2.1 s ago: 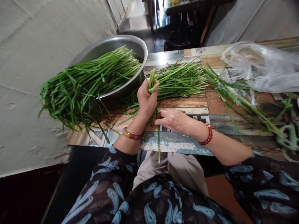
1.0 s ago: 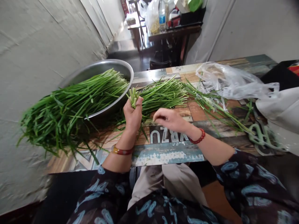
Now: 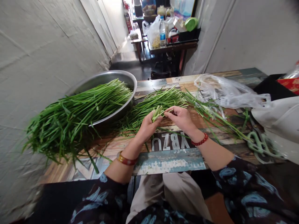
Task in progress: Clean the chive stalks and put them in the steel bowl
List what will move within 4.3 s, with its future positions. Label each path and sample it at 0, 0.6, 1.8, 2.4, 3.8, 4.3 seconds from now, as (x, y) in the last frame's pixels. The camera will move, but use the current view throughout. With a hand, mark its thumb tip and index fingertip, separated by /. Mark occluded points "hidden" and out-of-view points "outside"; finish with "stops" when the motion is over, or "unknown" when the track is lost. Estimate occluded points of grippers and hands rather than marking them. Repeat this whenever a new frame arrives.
right hand: (164, 113)/(164, 114) (166, 112)/(166, 113) (188, 108)/(183, 104) (185, 105)/(185, 110) (173, 113)/(175, 116) (173, 113)/(173, 112)

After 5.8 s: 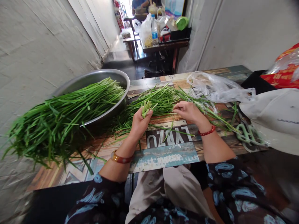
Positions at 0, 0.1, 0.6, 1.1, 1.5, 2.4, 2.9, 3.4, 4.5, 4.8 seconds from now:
thick bunch of chives: (146, 109) (146, 109) (144, 109) (154, 115) (156, 115) (155, 115) (153, 115) (157, 117) (154, 113) (156, 112)
left hand: (154, 111)/(151, 113) (154, 112)/(150, 114) (152, 110)/(153, 111) (161, 117)/(158, 121) (161, 118)/(158, 121) (159, 118)/(156, 122) (157, 116)/(156, 120) (163, 120)/(160, 124) (161, 112)/(162, 116) (168, 113)/(167, 118)
right hand: (174, 111)/(174, 112) (176, 113)/(175, 114) (172, 108)/(171, 108) (163, 115)/(163, 113) (165, 116)/(162, 111) (162, 112)/(164, 114) (172, 101)/(173, 109) (164, 110)/(164, 114) (150, 133)/(145, 119) (153, 125)/(151, 120)

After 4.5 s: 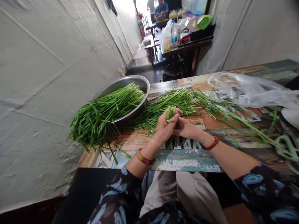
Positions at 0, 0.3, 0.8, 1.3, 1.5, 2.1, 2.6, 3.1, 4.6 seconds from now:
thick bunch of chives: (171, 114) (173, 113) (127, 93) (100, 52) (96, 81) (117, 97) (112, 101) (110, 99) hidden
left hand: (178, 114)/(179, 118) (185, 115)/(184, 121) (126, 74)/(136, 92) (118, 61)/(115, 76) (120, 77)/(116, 73) (133, 96)/(123, 86) (120, 109)/(120, 91) (115, 104)/(116, 90) (170, 118)/(173, 119)
right hand: (167, 134)/(162, 120) (169, 126)/(168, 122) (175, 120)/(173, 119) (174, 120)/(171, 120) (174, 121)/(171, 121) (173, 121)/(170, 121) (174, 122)/(170, 122) (174, 123)/(171, 123) (193, 109)/(192, 109)

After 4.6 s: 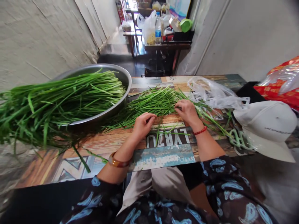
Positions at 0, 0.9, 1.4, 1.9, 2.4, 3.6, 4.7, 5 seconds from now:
thin bunch of chives: hidden (154, 112) (163, 118) (161, 117) (159, 115) (157, 112) (157, 114) (156, 115)
left hand: (154, 117)/(157, 117) (154, 109)/(158, 110) (162, 119)/(163, 118) (160, 118)/(160, 123) (159, 117)/(157, 122) (157, 114)/(158, 118) (159, 116)/(160, 113) (159, 115)/(157, 121)
right hand: (175, 108)/(174, 108) (172, 109)/(171, 110) (165, 115)/(165, 117) (163, 114)/(163, 114) (173, 103)/(173, 109) (182, 96)/(181, 104) (167, 112)/(167, 113) (167, 110)/(164, 112)

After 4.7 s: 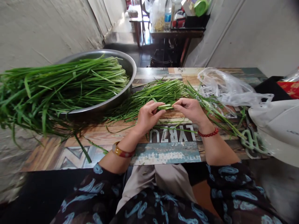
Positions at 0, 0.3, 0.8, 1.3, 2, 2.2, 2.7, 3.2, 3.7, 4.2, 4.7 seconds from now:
thin bunch of chives: (162, 108) (161, 108) (162, 109) (158, 108) (166, 112) (160, 104) (142, 98) (142, 99) (159, 106) (155, 102) (153, 101)
left hand: (165, 110)/(165, 106) (164, 109)/(161, 115) (166, 111)/(164, 113) (162, 109)/(159, 114) (169, 114)/(167, 119) (165, 107)/(165, 111) (146, 92)/(146, 97) (145, 92)/(146, 99) (162, 109)/(157, 115) (159, 104)/(159, 110) (157, 103)/(158, 107)
right hand: (173, 106)/(173, 107) (174, 104)/(170, 106) (169, 111)/(166, 103) (178, 106)/(174, 107) (178, 98)/(177, 102) (168, 110)/(163, 103) (175, 109)/(174, 114) (180, 112)/(177, 117) (186, 104)/(183, 103) (183, 102)/(181, 103) (184, 99)/(183, 100)

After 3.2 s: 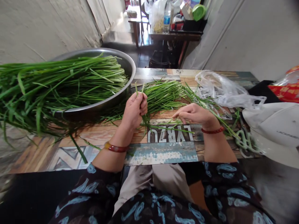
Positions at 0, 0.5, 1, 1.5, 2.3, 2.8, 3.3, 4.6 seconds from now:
thin bunch of chives: (141, 98) (158, 106) (154, 102) (152, 101) (156, 104) (158, 107) (155, 106) (161, 109)
single chive stalk: hidden hidden hidden hidden (173, 107) (169, 104) (167, 102) hidden
left hand: (145, 91)/(145, 99) (160, 109)/(155, 115) (157, 104)/(158, 110) (156, 103)/(157, 107) (161, 107)/(161, 109) (164, 111)/(161, 115) (161, 109)/(158, 113) (165, 111)/(158, 117)
right hand: (178, 113)/(175, 117) (184, 104)/(181, 104) (181, 102)/(179, 103) (183, 100)/(181, 101) (184, 95)/(184, 95) (181, 97)/(181, 92) (181, 100)/(181, 92) (165, 108)/(167, 108)

